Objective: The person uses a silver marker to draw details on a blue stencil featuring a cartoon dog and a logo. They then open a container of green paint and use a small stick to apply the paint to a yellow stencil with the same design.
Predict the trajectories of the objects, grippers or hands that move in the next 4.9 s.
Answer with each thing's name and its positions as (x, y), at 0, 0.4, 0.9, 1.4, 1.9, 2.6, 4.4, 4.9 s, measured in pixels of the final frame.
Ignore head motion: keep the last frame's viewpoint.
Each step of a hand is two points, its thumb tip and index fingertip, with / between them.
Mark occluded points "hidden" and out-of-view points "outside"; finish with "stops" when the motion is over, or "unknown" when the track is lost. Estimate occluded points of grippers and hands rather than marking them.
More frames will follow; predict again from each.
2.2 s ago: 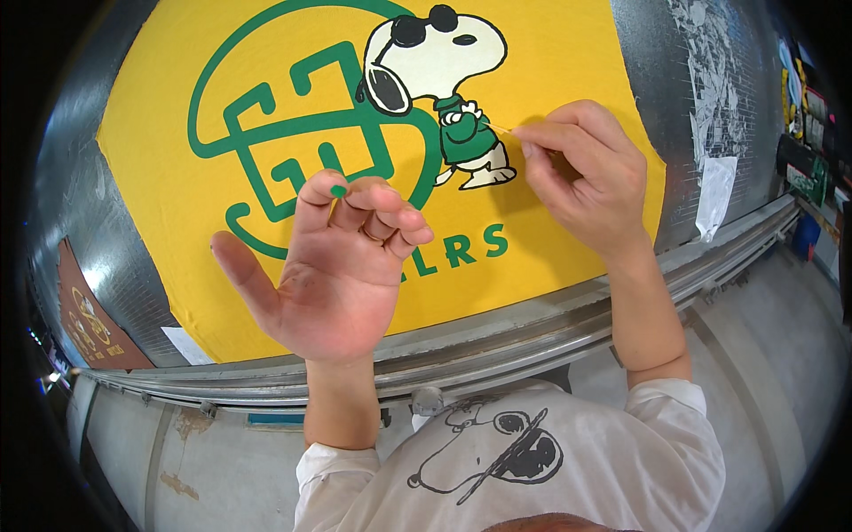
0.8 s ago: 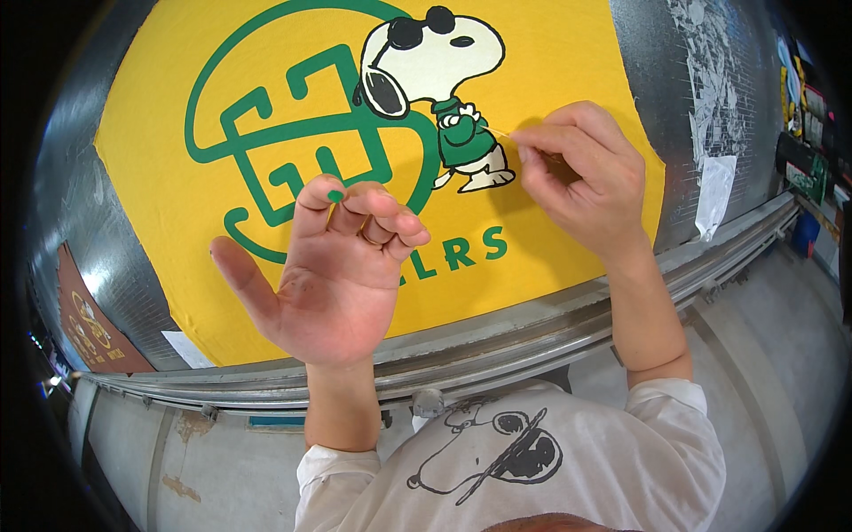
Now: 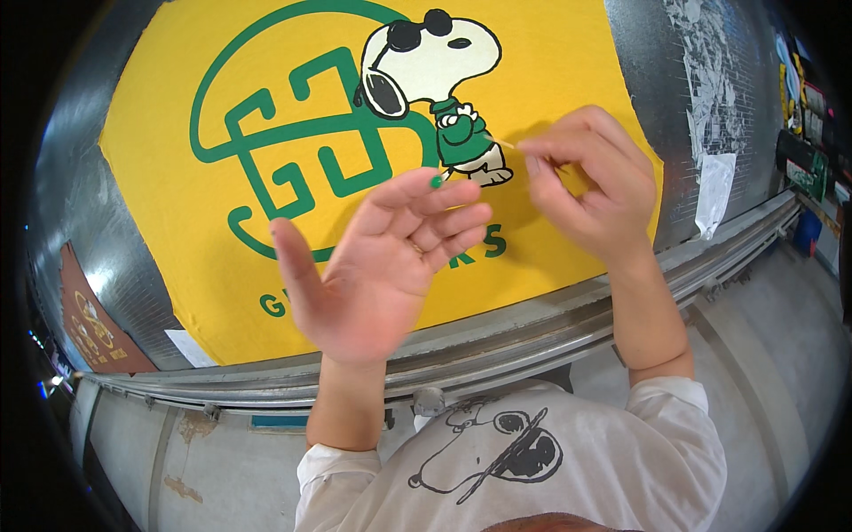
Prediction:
thin wooden toothpick: (506, 145) (492, 187) (495, 184) (504, 129) (499, 131) (499, 130) (498, 136) (498, 138)
left hand: (258, 228)/(422, 166) (282, 216)/(455, 168) (283, 215)/(451, 165) (263, 223)/(422, 162) unknown
right hand: (535, 161)/(530, 147) (526, 200)/(514, 184) (527, 197)/(518, 181) (531, 147)/(530, 138) (529, 146)/(529, 138) (528, 147)/(527, 140) (525, 152)/(528, 144) (526, 155)/(527, 145)

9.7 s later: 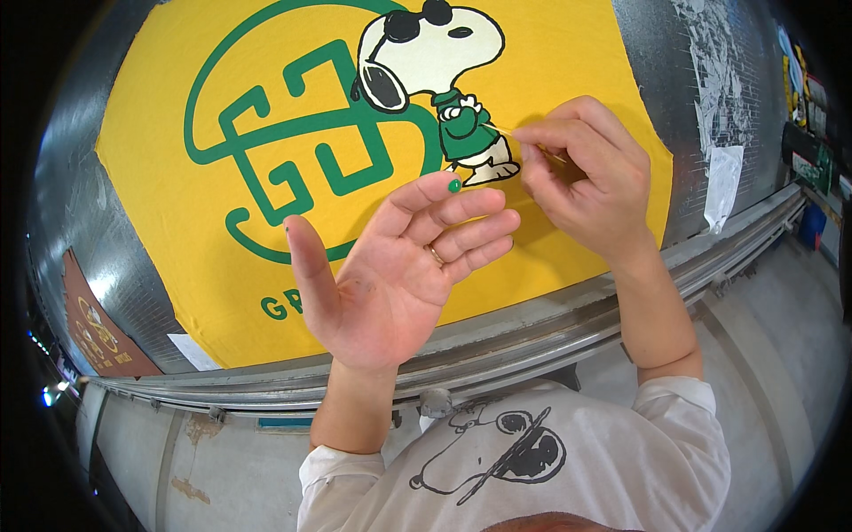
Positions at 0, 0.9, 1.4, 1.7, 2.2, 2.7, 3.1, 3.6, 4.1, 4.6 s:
thin wooden toothpick: (502, 129) (510, 126) (518, 133) (506, 145) (501, 145) (500, 144) (501, 143) (513, 161) (485, 203) (506, 194)
right hand: (530, 148)/(530, 138) (539, 145)/(537, 136) (538, 166)/(538, 147) (522, 170)/(525, 158) (519, 168)/(523, 158) (519, 169)/(523, 158) (519, 167)/(522, 156) (526, 184)/(530, 168) (511, 219)/(507, 202) (529, 211)/(525, 192)

